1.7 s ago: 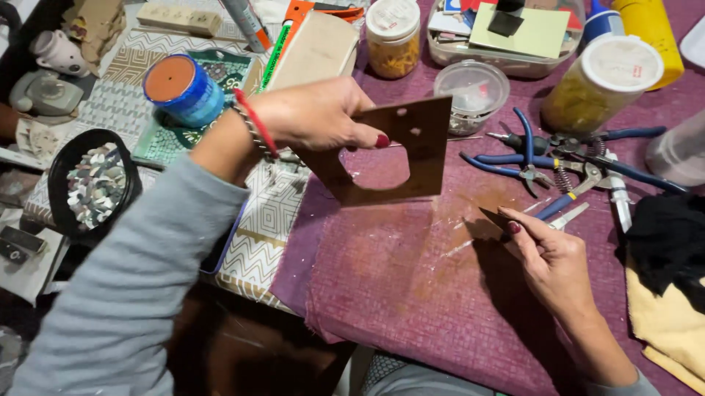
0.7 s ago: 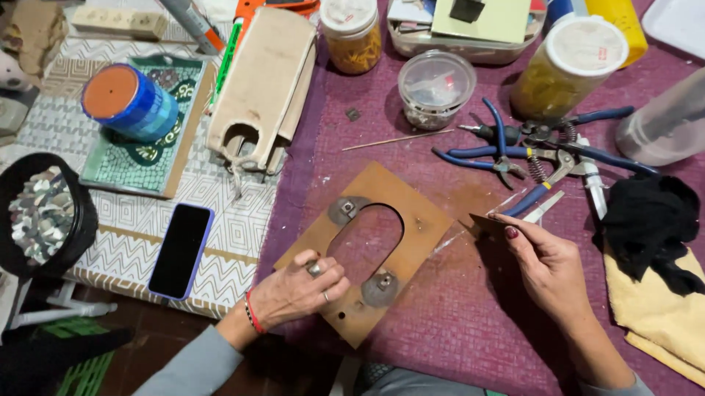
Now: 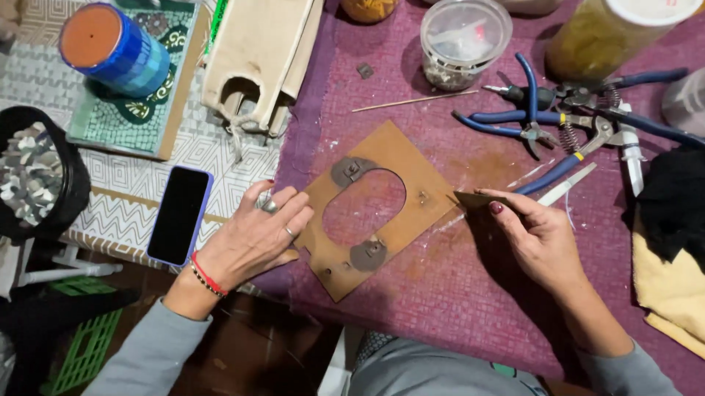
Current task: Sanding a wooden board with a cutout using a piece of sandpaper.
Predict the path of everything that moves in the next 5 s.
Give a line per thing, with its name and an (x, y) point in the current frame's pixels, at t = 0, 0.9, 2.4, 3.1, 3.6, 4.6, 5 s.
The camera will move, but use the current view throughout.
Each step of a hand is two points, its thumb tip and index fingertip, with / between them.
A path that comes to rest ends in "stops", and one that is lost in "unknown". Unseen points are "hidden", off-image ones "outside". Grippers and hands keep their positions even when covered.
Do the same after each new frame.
brown board with oval cutout: (363, 209) (366, 208) (365, 206) (379, 213) (385, 215) (375, 202) (372, 204)
small gray piece of sandpaper: (474, 201) (462, 196) (526, 179) (543, 176) (528, 181) (414, 189) (451, 237)
left hand: (290, 253)/(307, 208) (334, 300)/(306, 253) (356, 276)/(338, 247) (354, 269)/(369, 267) (338, 275)/(368, 262) (342, 154)/(346, 118) (335, 171)/(330, 126)
right hand: (496, 212)/(483, 196) (481, 190)/(465, 173) (556, 180)/(532, 163) (563, 187)/(555, 172) (547, 189)/(541, 174) (428, 213)/(420, 189) (471, 243)/(459, 225)

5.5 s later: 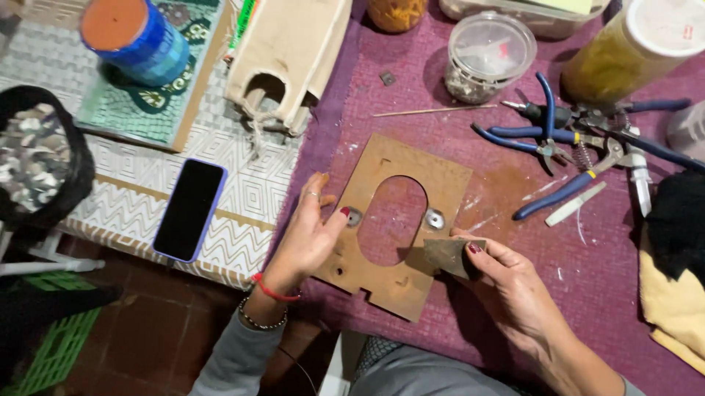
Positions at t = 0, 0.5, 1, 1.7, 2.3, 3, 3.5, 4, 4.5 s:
brown board with oval cutout: (391, 223) (400, 229) (390, 199) (389, 206) stops
small gray piece of sandpaper: (451, 255) (452, 211) (393, 160) (448, 242) (444, 253) (449, 252) (451, 260) (456, 232) (447, 273)
left hand: (343, 214)/(323, 177) (349, 256)/(338, 218) (390, 300)/(360, 236) (424, 270)/(422, 229) (440, 307)/(421, 238) stops
right hand: (472, 252)/(453, 238) (470, 200)/(456, 184) (410, 152)/(397, 145) (468, 284)/(454, 255) (467, 292)/(449, 265) (470, 289)/(453, 263) (481, 294)/(457, 275) (483, 275)/(463, 246) (473, 303)/(452, 285)

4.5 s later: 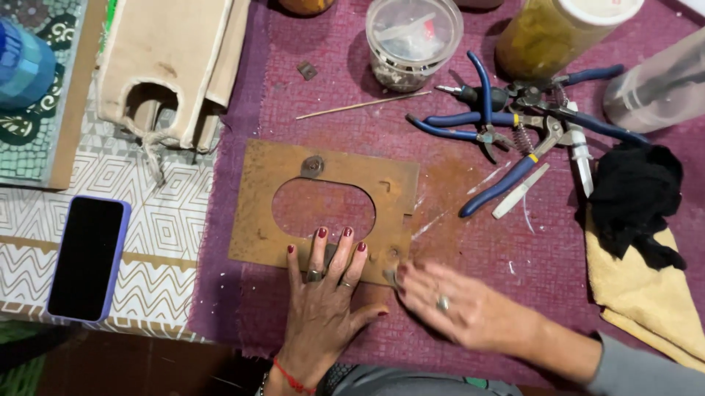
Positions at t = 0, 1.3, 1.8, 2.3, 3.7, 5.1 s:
small gray piece of sandpaper: (393, 276) (424, 212) (392, 193) (401, 183) (391, 176) (395, 182)
left hand: (390, 312)/(364, 246) (391, 313)/(364, 248) (423, 288)/(393, 235) (417, 285)/(394, 240) (414, 285)/(393, 245) (413, 281)/(391, 239)
right hand: (422, 303)/(398, 291) (451, 253)/(435, 229) (414, 243)/(400, 209) (429, 225)/(407, 195) stops

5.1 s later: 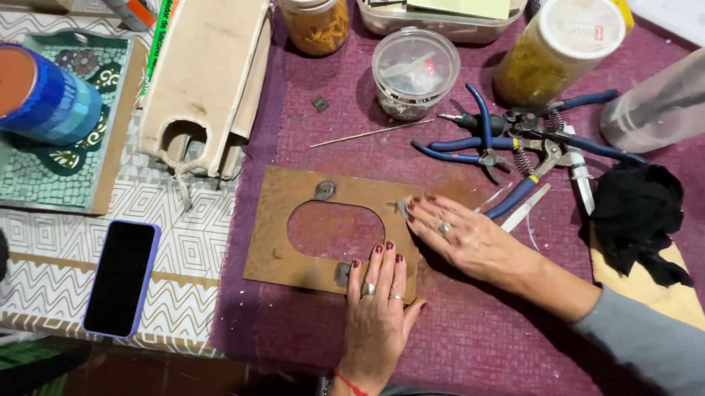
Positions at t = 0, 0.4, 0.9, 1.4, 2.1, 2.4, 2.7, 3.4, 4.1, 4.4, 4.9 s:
small gray piece of sandpaper: (404, 207) (403, 223) (412, 217) (415, 188) (411, 186) (394, 240) (401, 187) (392, 204) (391, 230) (375, 183) (365, 196)
left hand: (425, 302)/(402, 261) (427, 303)/(403, 259) (425, 304)/(403, 258) (426, 303)/(402, 257) (423, 296)/(377, 268) (421, 307)/(375, 268) (421, 299)/(375, 267) (425, 300)/(372, 271) (423, 300)/(366, 265) (424, 301)/(367, 261) (418, 300)/(371, 257)
right hand: (436, 244)/(414, 217) (428, 268)/(413, 239) (426, 262)/(414, 231) (421, 232)/(414, 200) (412, 231)/(410, 199) (416, 290)/(401, 255) (413, 234)/(403, 198) (421, 243)/(398, 214) (418, 268)/(399, 241) (393, 225)/(380, 192) (395, 236)/(372, 204)

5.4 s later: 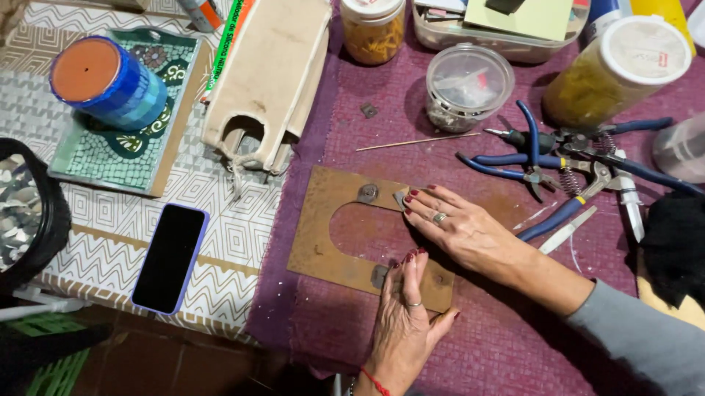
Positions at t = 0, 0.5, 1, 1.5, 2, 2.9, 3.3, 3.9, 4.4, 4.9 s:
small gray piece of sandpaper: (402, 199) (394, 195) (385, 196) (414, 214) (434, 213) (449, 198) (449, 240) (443, 244) (444, 256) (444, 267)
left hand: (455, 311)/(415, 257) (455, 310)/(417, 258) (453, 310)/(420, 260) (455, 312)/(423, 264) (454, 314)/(423, 261) (458, 319)/(421, 266) (459, 321)/(422, 266) (451, 322)/(419, 266) (461, 331)/(418, 265) (464, 352)/(420, 263)
right hand: (430, 244)/(410, 212) (423, 242)/(402, 206) (412, 240)/(395, 212) (448, 253)/(423, 227) (469, 258)/(446, 225) (475, 246)/(456, 209) (463, 289)/(453, 253) (457, 296)/(447, 259) (475, 304)/(456, 271) (483, 314)/(457, 280)

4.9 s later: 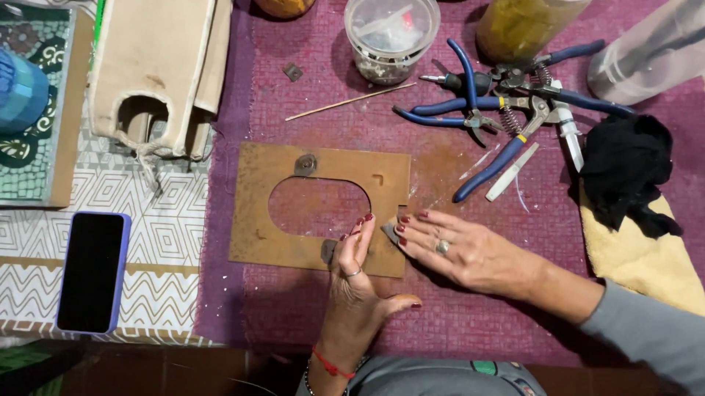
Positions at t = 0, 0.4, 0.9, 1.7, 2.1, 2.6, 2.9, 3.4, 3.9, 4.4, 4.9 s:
small gray piece of sandpaper: (391, 229) (397, 253) (393, 226) (442, 253) (439, 250) (380, 213) (371, 220) (368, 224) (368, 215) stops
left hand: (420, 308)/(363, 230) (429, 319)/(367, 235) (423, 311)/(367, 235) (421, 313)/(369, 239) (394, 298)/(322, 258) (369, 287)/(309, 265) (363, 287)/(330, 268) (338, 279)/(309, 273) (332, 281)/(305, 273) stops
right hand: (434, 269)/(406, 240) (432, 260)/(405, 257) (442, 257)/(409, 236) (473, 252)/(445, 235) (456, 251)/(452, 241) (407, 242)/(388, 218) (405, 250)/(382, 225) (400, 253)/(375, 230) (401, 240)/(377, 218) (398, 247)/(374, 223) (406, 238)/(372, 218)

